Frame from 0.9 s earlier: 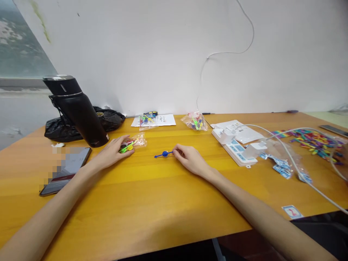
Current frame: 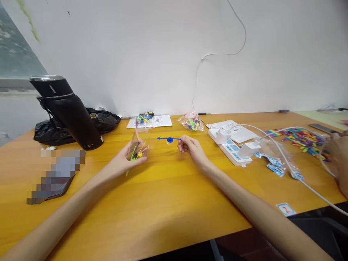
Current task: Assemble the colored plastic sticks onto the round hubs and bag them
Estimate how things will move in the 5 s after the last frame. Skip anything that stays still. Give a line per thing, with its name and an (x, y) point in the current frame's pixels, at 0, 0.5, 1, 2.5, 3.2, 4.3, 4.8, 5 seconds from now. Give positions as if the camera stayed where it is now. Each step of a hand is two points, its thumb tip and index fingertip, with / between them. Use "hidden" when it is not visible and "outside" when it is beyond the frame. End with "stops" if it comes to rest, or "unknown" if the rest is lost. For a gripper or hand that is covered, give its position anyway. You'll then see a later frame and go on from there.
blue arrow spinner: (170, 139) (160, 156) (149, 166) (145, 172) (156, 164) (149, 175) (147, 174) (144, 170)
clear zip bag of colored spinners: (136, 147) (150, 156) (152, 162) (154, 166) (163, 161) (156, 175) (156, 172) (151, 170)
left hand: (147, 157)/(145, 143) (148, 163)/(148, 145) (152, 170)/(154, 151) (150, 191)/(162, 158) (165, 178)/(172, 166) (152, 152)/(154, 154) (149, 149)/(154, 151) (146, 148)/(150, 148)
right hand: (181, 137)/(181, 144) (171, 149)/(173, 157) (160, 167)/(158, 167) (171, 155)/(168, 142) (183, 143)/(182, 147) (174, 150)/(172, 153) (172, 147)/(173, 143) (162, 162)/(162, 156)

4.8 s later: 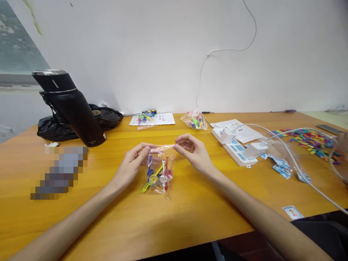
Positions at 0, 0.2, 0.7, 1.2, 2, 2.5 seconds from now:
blue arrow spinner: (151, 173) (147, 169) (150, 155) (155, 149) (166, 139) hidden
clear zip bag of colored spinners: (159, 171) (154, 169) (159, 155) (163, 147) (174, 138) (200, 129)
left hand: (152, 148)/(157, 149) (150, 146)/(153, 147) (161, 159)/(159, 153) (150, 147)/(154, 148) (155, 158)/(158, 163) (155, 162)/(159, 167)
right hand: (176, 146)/(177, 142) (166, 161)/(166, 155) (168, 154)/(168, 151) (168, 155)/(165, 149) (179, 142)/(178, 138) (205, 132)/(207, 129)

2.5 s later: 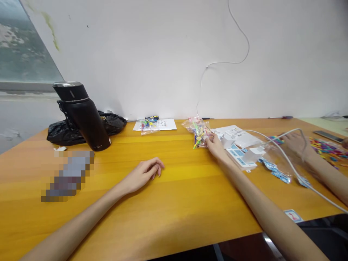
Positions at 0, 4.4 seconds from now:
clear zip bag of colored spinners: (201, 135) (209, 136)
right hand: (206, 137)/(208, 134) (200, 182)/(201, 188)

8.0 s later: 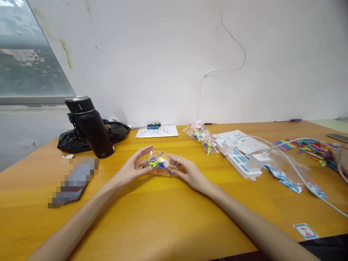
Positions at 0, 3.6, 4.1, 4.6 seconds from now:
clear plastic zip bag: (158, 163) (135, 145) stops
green arrow stick: hidden (170, 182) (169, 180) (174, 158)
green round hub: hidden (174, 182) (173, 180) (175, 162)
blue arrow spinner: hidden (172, 162) (172, 162) (170, 169)
right hand: (171, 171)/(166, 156) (175, 176)/(172, 177) (175, 183)/(172, 179) (177, 162)/(175, 160)

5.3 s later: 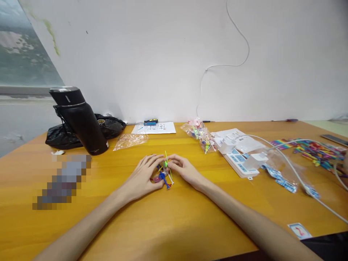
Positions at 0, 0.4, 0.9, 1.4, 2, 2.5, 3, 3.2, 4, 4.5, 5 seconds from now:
green arrow stick: (166, 159) (169, 158) (163, 163) (159, 163) (160, 165) (163, 163) (167, 164) (167, 161) (168, 173) (180, 145) (185, 151)
green round hub: (166, 165) (169, 162) (164, 167) (161, 168) (160, 171) (162, 169) (165, 171) (164, 168) (158, 171) (157, 164) (161, 168)
black arrow spinner: (159, 167) (154, 155) stops
left hand: (162, 180)/(168, 161) (167, 174)/(167, 157) (167, 170)/(169, 170) (164, 170)/(166, 175) (165, 174)/(162, 179) (167, 172)/(163, 177) (168, 175)/(168, 176) (166, 173)/(168, 173) (164, 171)/(164, 177) (161, 166)/(163, 164) (164, 171)/(167, 170)
right hand: (167, 163)/(165, 162) (170, 166)/(169, 159) (167, 171)/(166, 165) (166, 173)/(164, 171) (165, 178)/(162, 177) (166, 174)/(165, 168) (167, 172)/(162, 163) (168, 173)/(164, 164) (169, 177)/(168, 182) (183, 149)/(183, 150) (187, 152)/(187, 152)

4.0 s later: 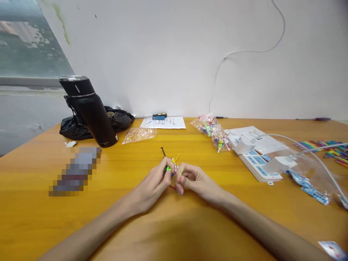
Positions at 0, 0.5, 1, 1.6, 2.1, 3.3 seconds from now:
green arrow stick: (179, 173) (192, 142) (196, 148) (195, 149) (195, 149) (178, 142)
green round hub: (169, 170) (167, 162) (171, 166) (169, 163) (168, 164) (173, 140)
left hand: (174, 171)/(175, 177) (172, 164)/(172, 162) (174, 170)/(176, 168) (173, 166)/(175, 163) (173, 166)/(172, 161) (174, 142)/(175, 140)
right hand: (181, 177)/(179, 182) (195, 147)/(194, 148) (198, 150)/(197, 150) (199, 153)/(198, 152) (200, 152)/(200, 152) (183, 144)/(180, 143)

